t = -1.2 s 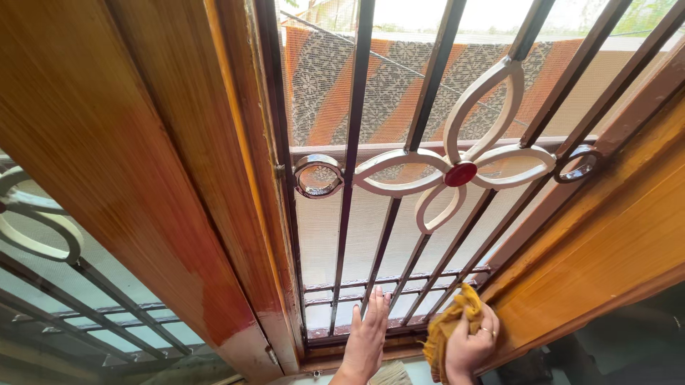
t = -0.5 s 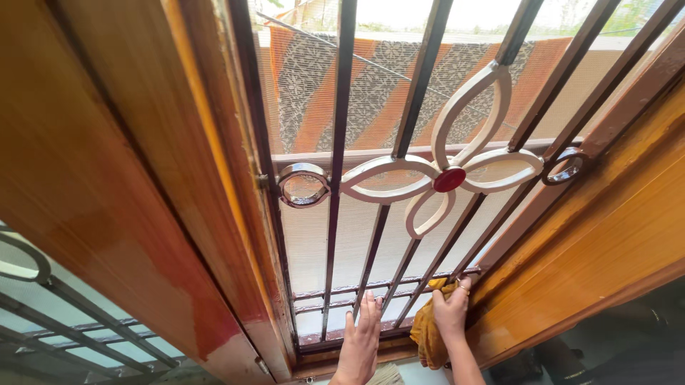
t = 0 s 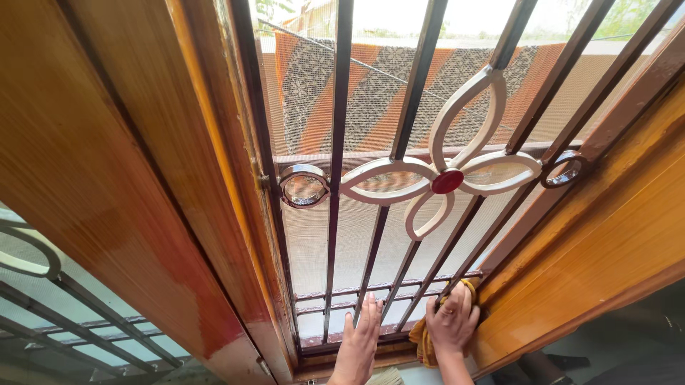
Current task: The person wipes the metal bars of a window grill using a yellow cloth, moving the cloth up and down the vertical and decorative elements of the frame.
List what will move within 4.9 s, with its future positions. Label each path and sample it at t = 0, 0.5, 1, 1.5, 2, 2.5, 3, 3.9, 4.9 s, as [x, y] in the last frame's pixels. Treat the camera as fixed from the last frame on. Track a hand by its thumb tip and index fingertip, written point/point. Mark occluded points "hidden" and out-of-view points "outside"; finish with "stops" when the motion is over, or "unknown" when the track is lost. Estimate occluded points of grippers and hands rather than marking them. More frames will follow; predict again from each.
yellow cloth: [428, 332] [432, 322] [421, 329] [416, 329] [410, 343] [411, 353] [419, 342] [408, 344] [425, 341]
left hand: [373, 343]/[378, 303] [373, 343]/[378, 302] [374, 343]/[378, 300] [375, 341]/[377, 300] [368, 360]/[383, 328] outside/[357, 354] outside/[341, 346] stops
right hand: [433, 297]/[455, 288] [441, 320]/[456, 299] [442, 294]/[453, 292] [433, 303]/[442, 304] [420, 311]/[430, 312] [424, 331]/[431, 332] [413, 322]/[430, 306] [412, 333]/[419, 322] [399, 327]/[403, 320]

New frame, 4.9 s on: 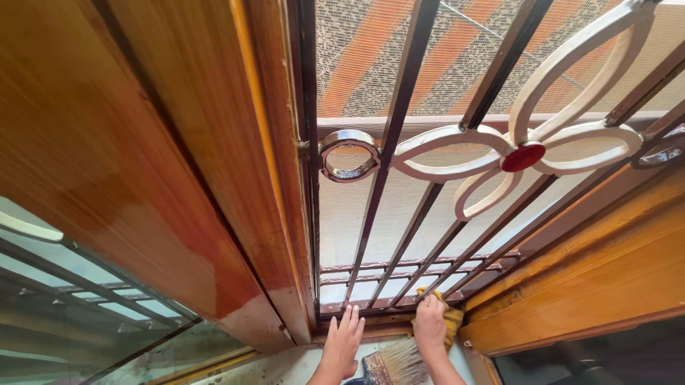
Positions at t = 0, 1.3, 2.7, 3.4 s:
yellow cloth: [447, 320] [434, 325] [416, 330] [365, 322]
left hand: [354, 362]/[361, 317] [355, 365]/[359, 318] [331, 356]/[328, 312] [325, 367]/[325, 317]
right hand: [420, 304]/[425, 298] [397, 312]/[403, 296] [376, 320]/[375, 299] [361, 312]/[359, 304]

